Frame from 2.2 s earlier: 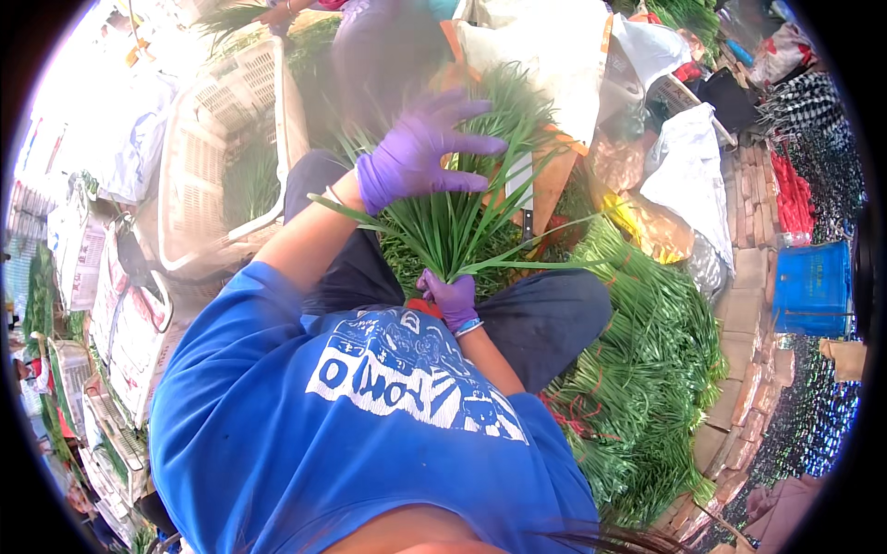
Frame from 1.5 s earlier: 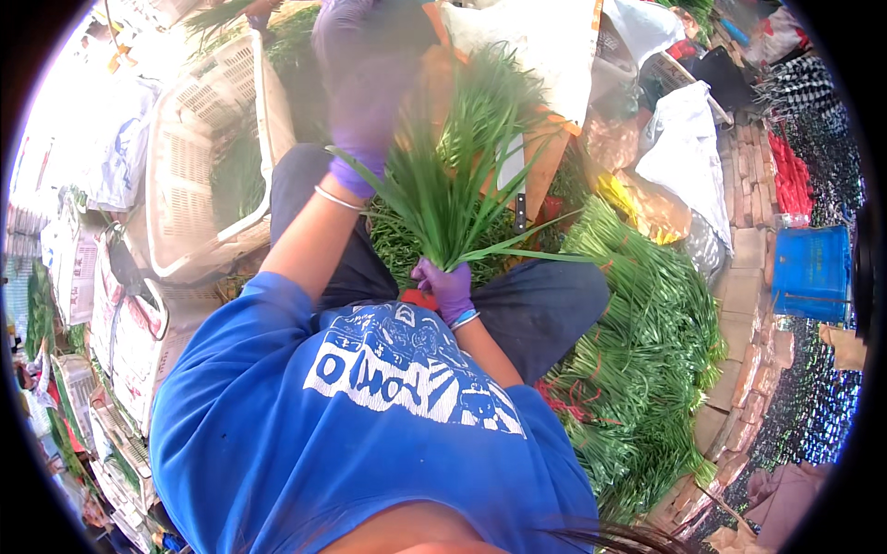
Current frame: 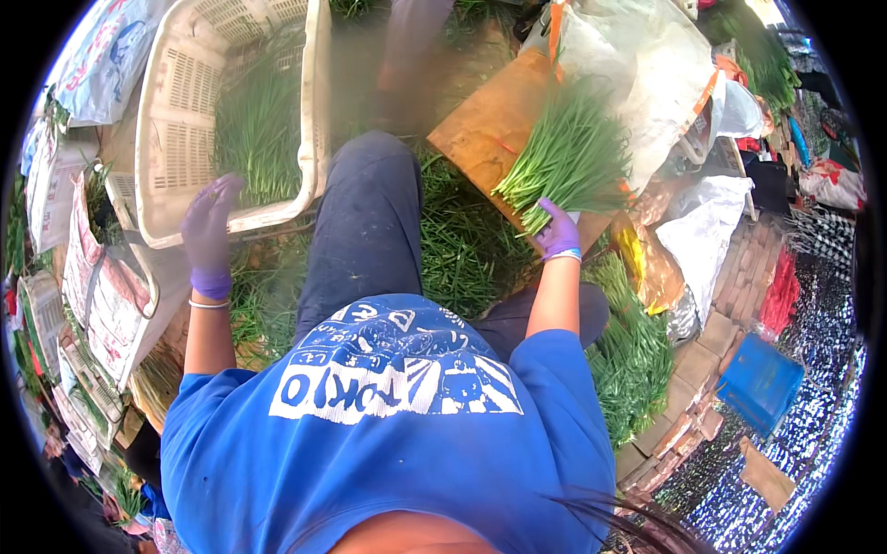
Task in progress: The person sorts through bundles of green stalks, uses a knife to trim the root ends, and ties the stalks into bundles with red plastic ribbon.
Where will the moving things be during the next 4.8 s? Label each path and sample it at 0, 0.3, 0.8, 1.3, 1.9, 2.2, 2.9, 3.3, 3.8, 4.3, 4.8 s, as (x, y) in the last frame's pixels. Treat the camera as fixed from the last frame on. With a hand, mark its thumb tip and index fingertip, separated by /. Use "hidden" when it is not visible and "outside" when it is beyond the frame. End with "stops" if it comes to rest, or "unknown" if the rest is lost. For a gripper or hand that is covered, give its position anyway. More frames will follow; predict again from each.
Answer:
bunch of green stalks: (561, 155) (565, 165) (565, 156) (563, 159) (559, 158) (563, 159) (564, 155) (569, 158) (559, 146) (570, 162) (567, 176)
left hand: (227, 195)/(233, 181) (302, 272)/(326, 251) (511, 162)/(501, 159) (521, 154)/(507, 155) (509, 154)/(498, 154) (525, 153)/(507, 155) (513, 151)/(505, 151) (520, 136)/(513, 132) (362, 88)/(357, 88) (528, 238)/(526, 229) (496, 284)/(499, 282)
right hand: (543, 201)/(544, 198) (568, 192)/(570, 191) (525, 161)/(583, 154) unknown

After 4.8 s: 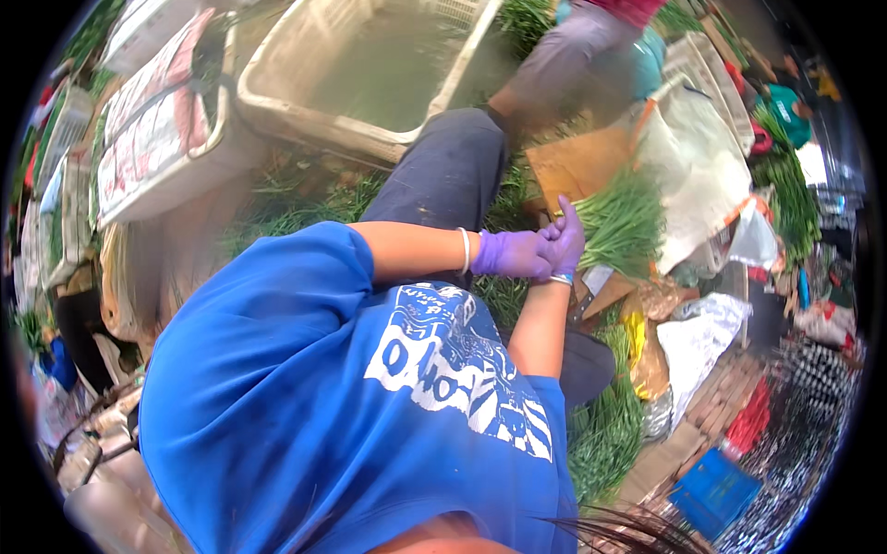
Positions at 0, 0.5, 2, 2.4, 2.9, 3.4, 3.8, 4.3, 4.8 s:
left hand: (548, 277)/(548, 280) (570, 161)/(588, 147) (517, 241)/(507, 236) (511, 247)/(529, 223) (535, 211)/(534, 205) (507, 287)/(510, 277) (498, 288)/(506, 283) (500, 306)/(507, 298) (492, 295)/(493, 289)
right hand: (569, 206)/(560, 203) (543, 229)/(549, 214) (525, 240)/(530, 235) (523, 247)/(516, 252) (523, 246)/(534, 238) (480, 255)/(500, 231) (476, 249)/(495, 228) (470, 254)/(494, 235) (448, 294)/(460, 288)

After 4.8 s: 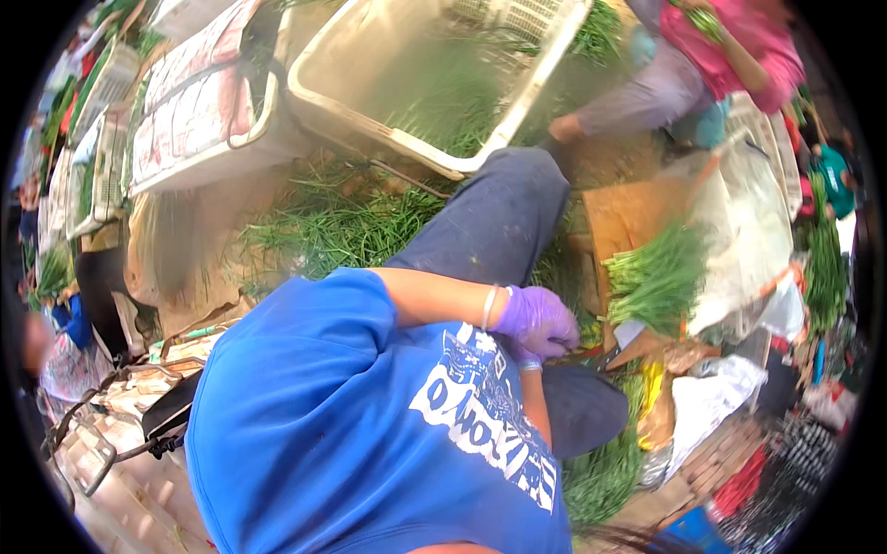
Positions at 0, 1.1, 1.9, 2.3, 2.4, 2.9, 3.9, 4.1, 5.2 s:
bunch of long green stalks: hidden (443, 115) (312, 47) (616, 265) (654, 337) (676, 357) (644, 379) (649, 391) (655, 420)
left hand: (560, 341)/(560, 333) (430, 151)/(423, 109) (306, 84)/(310, 58) (534, 318)/(595, 273) (581, 355)/(623, 335) (664, 328)/(680, 323) (617, 378)/(646, 352) (623, 392)/(657, 369) (615, 384)/(650, 431)
right hand: (507, 320)/(519, 313) (523, 369)/(523, 365) (543, 323)/(539, 318) (662, 328)/(640, 279) (696, 358)/(691, 320) (701, 358)/(703, 345) (678, 381)/(704, 353) (689, 393)/(705, 367) (699, 445)/(716, 430)

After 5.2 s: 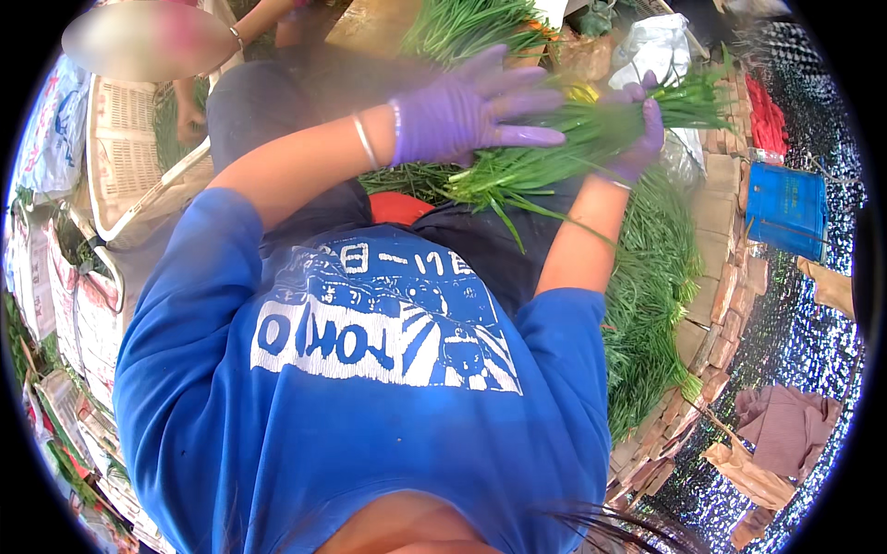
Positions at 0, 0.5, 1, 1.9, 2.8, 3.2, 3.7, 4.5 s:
bunch of long green stalks: (582, 136) (569, 143) (608, 129) (610, 174) (541, 141) (524, 148) (565, 173) (551, 182)
left hand: (481, 147)/(564, 142) (506, 155)/(548, 163) (409, 175)/(439, 147) (392, 69)/(421, 76) (455, 128)/(467, 108) (422, 164)/(448, 139) (331, 134)/(352, 124) (440, 108)/(469, 120)
right hand: (655, 110)/(654, 81) (623, 85)/(611, 60) (678, 111)/(674, 94) (705, 242)/(719, 227) (651, 178)/(667, 155) (645, 174)/(653, 154) (675, 218)/(690, 200) (658, 212)/(675, 190)

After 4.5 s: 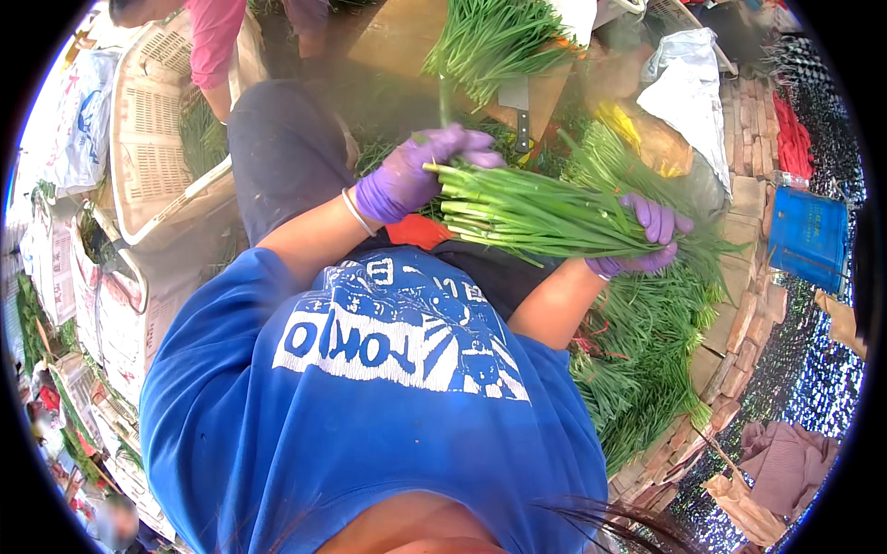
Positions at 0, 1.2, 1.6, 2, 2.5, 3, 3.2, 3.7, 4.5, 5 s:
bunch of long green stalks: (568, 217) (597, 243) (599, 241) (582, 232) (568, 60) outside outside (310, 47) (307, 71) (213, 85)
left hand: (459, 138)/(489, 150) (388, 170)/(393, 175) (504, 209)/(526, 199) (501, 208)/(526, 192) (457, 158)/(447, 34) (415, 36)/outside (409, 6)/outside (262, 32)/(261, 27) (269, 49)/(260, 30) (162, 101)/(170, 96)
right hand: (675, 250)/(695, 228) (699, 290)/(721, 272) (687, 272)/(710, 244) (685, 267)/(711, 237) (556, 50)/(577, 27) outside outside (485, 63)/(467, 63) (417, 162)/(398, 150) (435, 203)/(440, 176)

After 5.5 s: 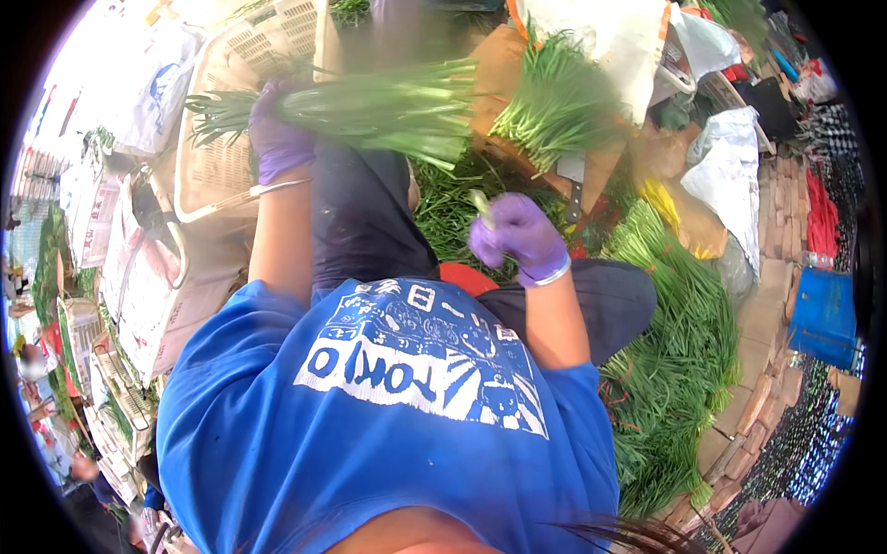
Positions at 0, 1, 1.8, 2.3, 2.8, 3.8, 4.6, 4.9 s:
bunch of long green stalks: (346, 111) (265, 118) (308, 133) (339, 152) (342, 126) (332, 127) (357, 122) (376, 127)
left hand: (287, 88)/(290, 85) (209, 123)/(210, 117) (237, 107)/(245, 85) (265, 109)/(272, 70) (289, 89)/(283, 73) (302, 98)/(301, 91) (325, 87)/(305, 73) (348, 93)/(327, 84)
right hand: (491, 230)/(485, 243) (485, 239)/(490, 215) (443, 152)/(438, 118) (467, 199)/(457, 183) (496, 244)/(498, 202) (510, 227)/(499, 224) (517, 186)/(504, 181) (479, 205)/(504, 171)

